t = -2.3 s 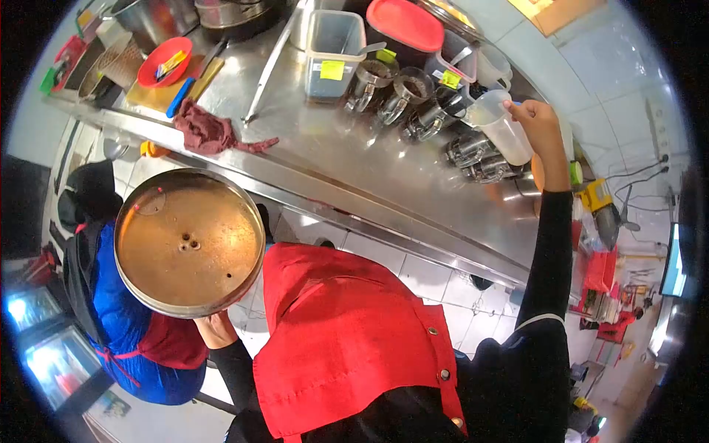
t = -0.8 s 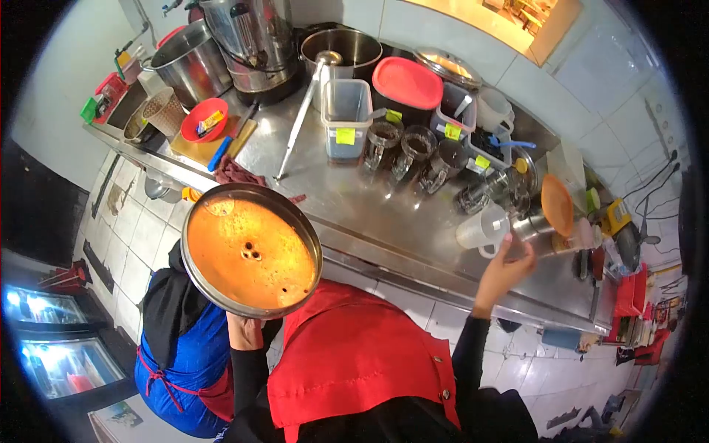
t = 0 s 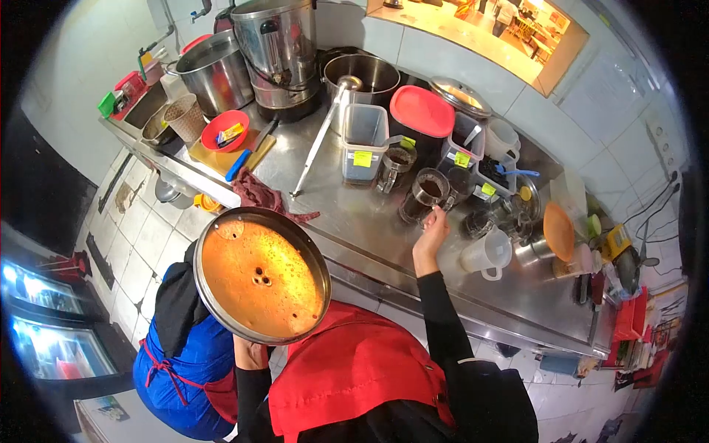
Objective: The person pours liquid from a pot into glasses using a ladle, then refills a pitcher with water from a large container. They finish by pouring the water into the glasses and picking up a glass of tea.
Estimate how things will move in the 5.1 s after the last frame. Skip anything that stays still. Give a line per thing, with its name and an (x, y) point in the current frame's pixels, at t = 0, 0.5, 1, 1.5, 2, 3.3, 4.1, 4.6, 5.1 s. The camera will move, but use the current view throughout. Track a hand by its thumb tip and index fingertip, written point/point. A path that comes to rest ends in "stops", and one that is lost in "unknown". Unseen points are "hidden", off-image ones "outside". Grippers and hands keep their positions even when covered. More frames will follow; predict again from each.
round steel urn lid: (261, 276) (276, 264) (268, 268) (267, 279) (255, 295) (256, 179) (282, 164) (255, 148) (242, 128)
clear plastic measuring pitcher: (486, 253) (486, 253) (486, 253) (486, 253) (486, 253) (486, 253) (531, 94) outside (278, 15)
glass mug of tea: (424, 195) (503, 126) (527, 90) (484, 145) (426, 198) (427, 178) stops
left hand: (250, 325)/(249, 308) (283, 319)/(275, 298) (267, 319)/(259, 298) (256, 336)/(255, 316) (244, 353)/(242, 334) (238, 209)/(245, 221) (257, 186)/(263, 177) (231, 162)/(242, 160) (221, 138)/(233, 137)
right hand: (441, 206)/(436, 220) (585, 137)/(588, 176) (637, 105)/(639, 159) (564, 154)/(567, 189) (444, 209)/(443, 229) (509, 276)/(517, 276) (572, 121)/(558, 116) outside (252, 5)/(263, 8)

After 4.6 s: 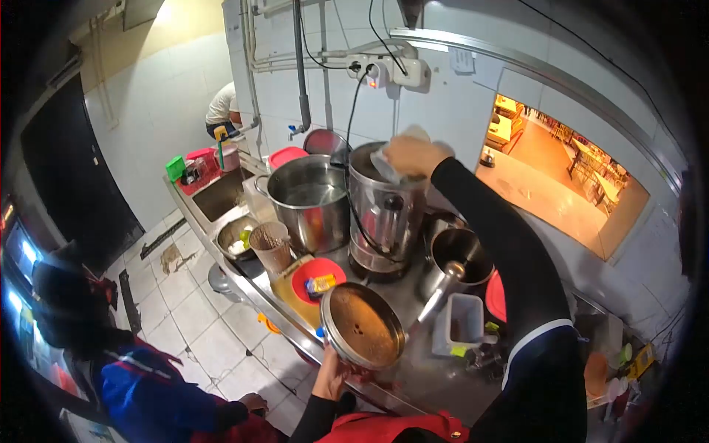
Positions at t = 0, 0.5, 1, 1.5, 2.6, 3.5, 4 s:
round steel urn lid: (362, 327) (352, 305) (349, 297) (349, 297) (345, 297) (363, 296) (362, 296)
clear plastic measuring pitcher: (397, 157) (393, 175) (398, 148) (567, 253) (554, 380) (560, 376) (570, 385)
left hand: (338, 338)/(346, 333) (330, 310)/(339, 309) (324, 304)/(336, 304) (343, 334)/(335, 312) (340, 326)/(338, 312) (367, 331)/(355, 312) (366, 330)/(355, 312)
right hand: (393, 161)/(395, 158) (374, 163)/(384, 169) (427, 128)/(428, 137) (624, 235)/(618, 251) (570, 377)/(566, 395) (579, 374)/(573, 388) (587, 378)/(582, 396)

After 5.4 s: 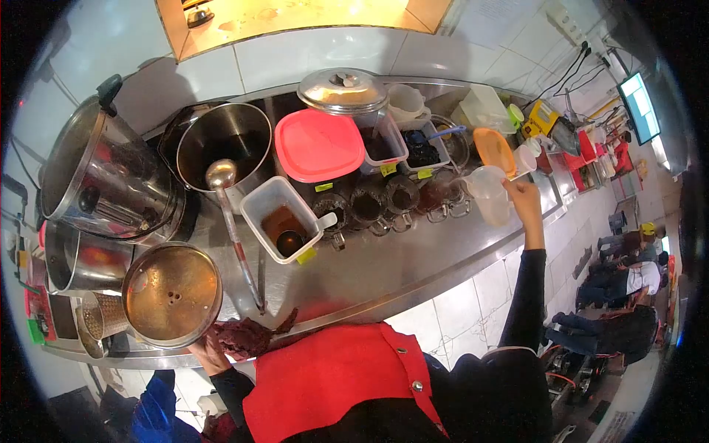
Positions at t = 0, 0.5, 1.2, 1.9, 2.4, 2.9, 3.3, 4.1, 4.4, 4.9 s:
round steel urn lid: hidden (172, 297) (185, 319) (174, 330) (171, 327) (161, 316) (155, 308) (155, 317) (155, 322) (159, 337)
clear plastic measuring pitcher: (489, 195) (496, 195) (491, 179) (77, 85) (60, 171) (304, 145) (504, 175) (504, 191) (505, 190) (525, 154)
right hand: (504, 181)/(514, 198) (506, 181)/(517, 196) (483, 177)/(493, 178) (97, 66)/(124, 45) (42, 174)/(53, 166) unknown

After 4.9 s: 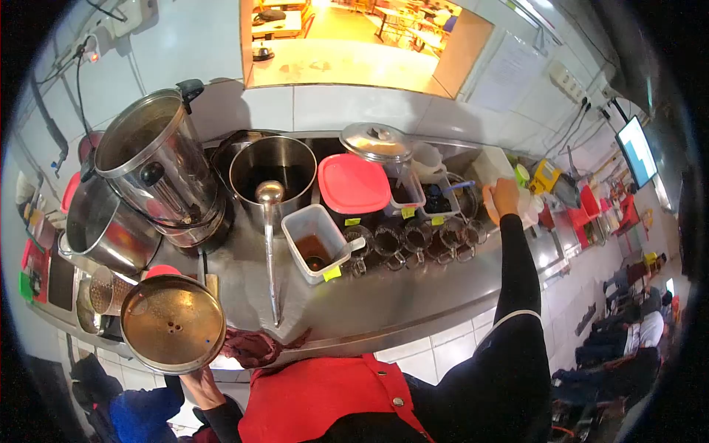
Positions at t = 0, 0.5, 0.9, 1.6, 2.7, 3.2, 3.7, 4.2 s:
round steel urn lid: (173, 323) (186, 332) (170, 352) hidden (64, 274) (120, 106) (132, 123) (135, 126)
clear plastic measuring pitcher: (524, 204) (477, 145) (33, 279) (96, 221) (238, 244) (403, 264) (404, 254) (406, 250)
left hand: (185, 357)/(176, 340) (203, 381)/(191, 367) (143, 362)/(147, 350) unknown
right hand: (491, 186)/(499, 186) (511, 144)/(506, 130) (44, 285)/(50, 277) (97, 209)/(104, 215) (305, 249)/(290, 252) (434, 263)/(430, 277) (428, 248)/(430, 266) (429, 241)/(431, 259)

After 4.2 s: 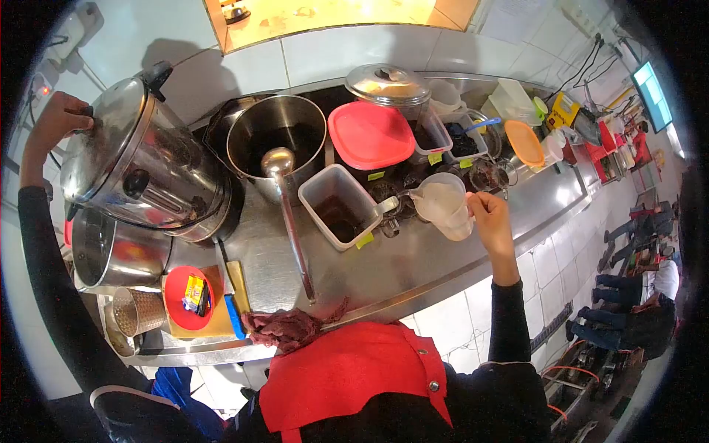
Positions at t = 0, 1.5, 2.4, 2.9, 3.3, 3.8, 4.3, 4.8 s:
clear plastic measuring pitcher: (444, 206) (471, 195) (491, 193) (497, 194) (498, 192) (499, 191) (507, 185) (524, 191)
left hand: (86, 120)/(81, 124) (269, 318)/(250, 313) (269, 326)/(253, 325) stops
right hand: (469, 194)/(473, 214) (490, 181)/(494, 194) (510, 177)/(511, 194) (510, 180)/(515, 193) (512, 178)/(517, 191) (513, 177)/(519, 191) (534, 174)/(530, 189) (533, 177)/(538, 191)

